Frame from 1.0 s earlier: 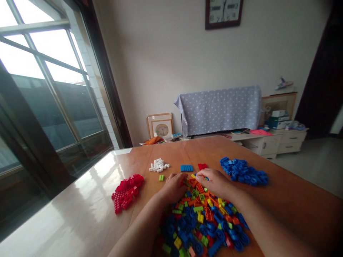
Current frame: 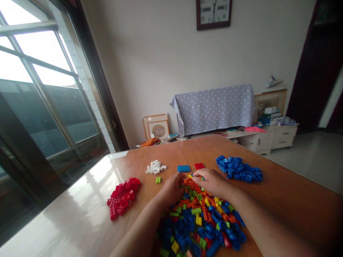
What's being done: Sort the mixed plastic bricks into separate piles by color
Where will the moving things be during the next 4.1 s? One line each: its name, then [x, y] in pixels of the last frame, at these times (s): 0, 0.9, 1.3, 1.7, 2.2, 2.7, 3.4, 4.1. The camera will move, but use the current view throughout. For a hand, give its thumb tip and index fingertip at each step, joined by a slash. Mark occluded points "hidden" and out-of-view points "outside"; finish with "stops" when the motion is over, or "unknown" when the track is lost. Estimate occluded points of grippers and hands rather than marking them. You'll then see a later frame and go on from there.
lime green brick: hidden [165, 180] [159, 178] [158, 180] [153, 180] [157, 180] hidden hidden
left hand: [181, 191]/[186, 180] [163, 182]/[165, 181] [156, 180]/[157, 182] [154, 188]/[154, 185] [150, 183]/[152, 180] [155, 185]/[156, 181] [164, 183]/[167, 176] [159, 182]/[162, 180]
right hand: [195, 178]/[192, 178] [196, 177]/[195, 181] [197, 177]/[195, 178] [197, 177]/[196, 180] stops

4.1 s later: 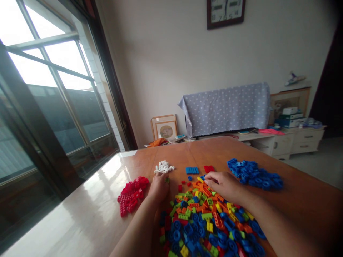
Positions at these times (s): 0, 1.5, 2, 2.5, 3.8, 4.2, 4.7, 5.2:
red brick: [180, 188] [182, 183] [158, 172] hidden [214, 162] [215, 168] [213, 173] [213, 173]
left hand: [167, 183]/[170, 180] [181, 187]/[181, 183] [167, 174]/[165, 172] [178, 183]/[177, 180] [179, 184]/[178, 184] [175, 189]/[176, 185] [175, 190]/[176, 186] [173, 190]/[176, 189]
right hand: [207, 181]/[207, 184] [209, 179]/[207, 182] [209, 178]/[208, 182] [217, 168]/[214, 167] [216, 164]/[215, 160] [216, 171]/[218, 173] [213, 166]/[214, 163] [202, 170]/[200, 170]

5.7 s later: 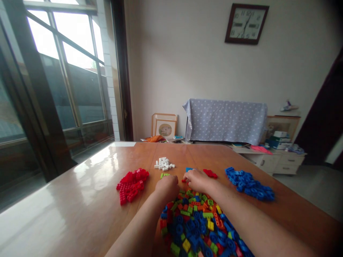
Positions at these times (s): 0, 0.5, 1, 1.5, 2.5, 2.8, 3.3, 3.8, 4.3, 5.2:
right hand: [190, 184]/[186, 182] [186, 181]/[184, 181] [210, 170]/[210, 174] [211, 170]/[212, 171] [204, 182]/[201, 182] [205, 183]/[201, 183] [194, 180]/[190, 181] [206, 177]/[202, 178] [225, 171]/[221, 170] [222, 187]/[222, 188]

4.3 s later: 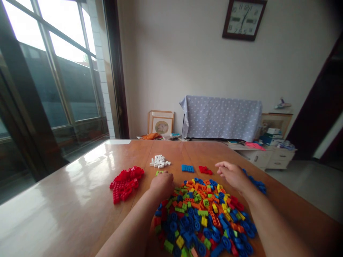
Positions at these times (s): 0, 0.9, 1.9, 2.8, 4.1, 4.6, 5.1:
right hand: [220, 168]/[215, 167] [216, 183]/[217, 184] [240, 172]/[238, 171] [224, 175]/[222, 172] [226, 170]/[223, 169] [219, 179]/[222, 183] [204, 181]/[200, 175]

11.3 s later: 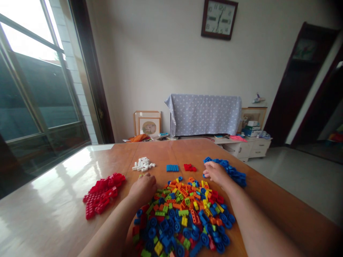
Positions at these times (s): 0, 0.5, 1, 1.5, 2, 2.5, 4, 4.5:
small blue brick: hidden hidden [194, 184] [196, 183] [210, 179] [212, 177] [205, 176] hidden
right hand: [207, 165]/[204, 167] [206, 166]/[204, 164] [203, 171]/[203, 174] [200, 180]/[200, 180] [212, 169]/[210, 170] [209, 168]/[207, 169] [204, 161]/[201, 167] unknown

